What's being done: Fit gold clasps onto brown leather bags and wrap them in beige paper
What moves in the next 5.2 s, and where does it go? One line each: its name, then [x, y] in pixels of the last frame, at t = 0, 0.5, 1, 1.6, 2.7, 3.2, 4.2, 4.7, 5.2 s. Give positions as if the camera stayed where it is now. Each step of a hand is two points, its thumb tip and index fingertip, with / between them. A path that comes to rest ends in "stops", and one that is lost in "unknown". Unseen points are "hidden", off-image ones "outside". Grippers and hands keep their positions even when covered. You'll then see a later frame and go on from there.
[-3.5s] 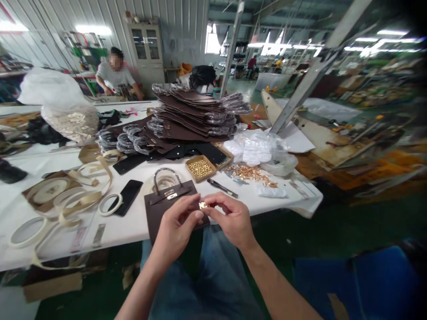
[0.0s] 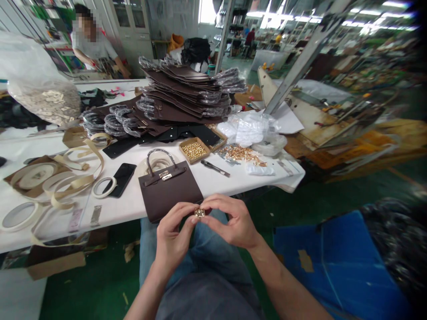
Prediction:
brown leather bag with beige lining: [170, 189] [170, 189] [170, 189] [170, 189] [170, 189] [165, 191] [174, 208] stops
gold clasp: [199, 212] [202, 215] [201, 213] [199, 211] [184, 197] [183, 191] [179, 180] [180, 191] [178, 191]
left hand: [196, 218]/[201, 211] [200, 218]/[205, 214] [198, 216]/[203, 212] [195, 214]/[200, 212] [168, 201]/[164, 186] [156, 179]/[150, 181] [162, 192]/[163, 191] [161, 195]/[164, 192] [161, 198]/[165, 195]
right hand: [203, 219]/[201, 213] [204, 220]/[204, 215] [204, 214]/[202, 213] [201, 213]/[199, 211] [184, 199]/[184, 196] [175, 183]/[175, 182] [180, 183]/[176, 177] [182, 191]/[179, 188] [181, 191]/[179, 189]

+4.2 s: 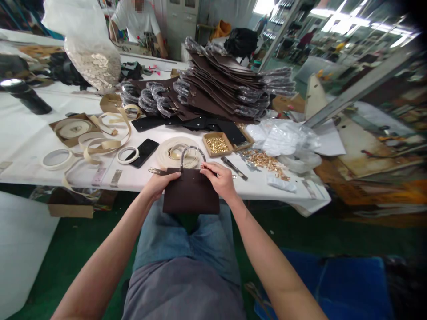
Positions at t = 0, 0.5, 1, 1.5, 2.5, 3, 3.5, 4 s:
gold clasp: [203, 166] [200, 177] [198, 176] [195, 177] [194, 177] stops
right hand: [203, 170]/[200, 163] [202, 178]/[199, 174] [201, 178]/[199, 175] [199, 179]/[195, 177] [196, 181]/[192, 184] [195, 181]/[193, 186] [199, 182]/[193, 182] [196, 181]/[192, 182]

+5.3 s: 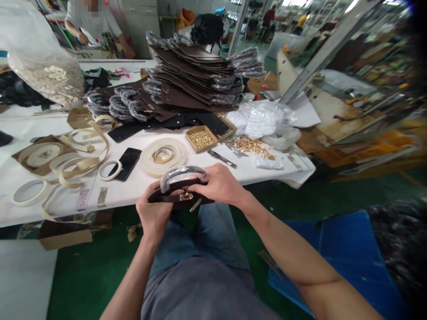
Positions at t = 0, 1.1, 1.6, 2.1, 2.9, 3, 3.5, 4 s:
brown leather bag with beige lining: [180, 192] [198, 185] [249, 220] [254, 230] [182, 189] [183, 189] [186, 193] [182, 190]
left hand: [179, 190]/[167, 182] [178, 181]/[184, 180] outside/[297, 254] unknown

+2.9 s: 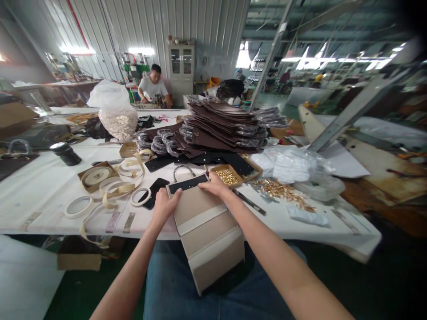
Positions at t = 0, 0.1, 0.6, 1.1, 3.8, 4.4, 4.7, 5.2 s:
left hand: [182, 190]/[180, 193] [180, 189]/[177, 196] [187, 193]/[177, 194] [191, 194]/[192, 192] [192, 196]/[190, 194] [193, 196]/[190, 195] [193, 197]/[192, 192] [194, 196]/[193, 192]
right hand: [201, 182]/[203, 177] [201, 185]/[204, 179] [207, 193]/[216, 177] [208, 192]/[213, 183] [313, 167]/[317, 171] [199, 190]/[197, 191] stops

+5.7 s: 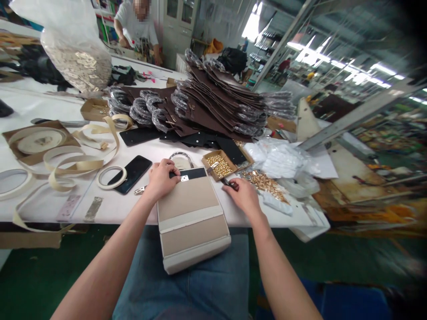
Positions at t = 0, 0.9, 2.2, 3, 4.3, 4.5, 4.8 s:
black metal hand tool: [230, 184] [196, 166] [224, 183] hidden [239, 194] stops
left hand: [178, 178]/[178, 178] [177, 178]/[179, 178] [178, 177]/[180, 172] [181, 178]/[182, 175] [181, 187]/[182, 183] stops
right hand: [225, 186]/[229, 186] [195, 142]/[197, 161] [216, 181]/[220, 178] [191, 178]/[192, 172] [189, 185]/[188, 182] [190, 184]/[189, 183] [193, 185]/[192, 186]

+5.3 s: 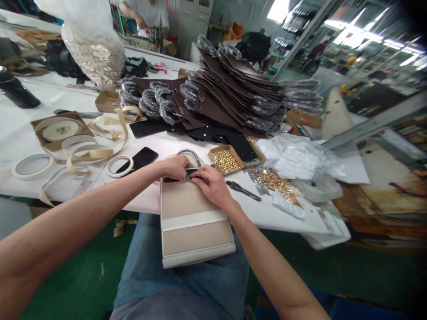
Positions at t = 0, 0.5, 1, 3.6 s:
brown leather bag with beige lining: [196, 218] [195, 219] [196, 221] [186, 219]
black metal hand tool: [244, 190] [244, 190] [244, 190] [190, 170]
right hand: [194, 179]/[191, 177] [193, 180]/[190, 179] [192, 182]/[190, 179] [186, 131]/[194, 148]

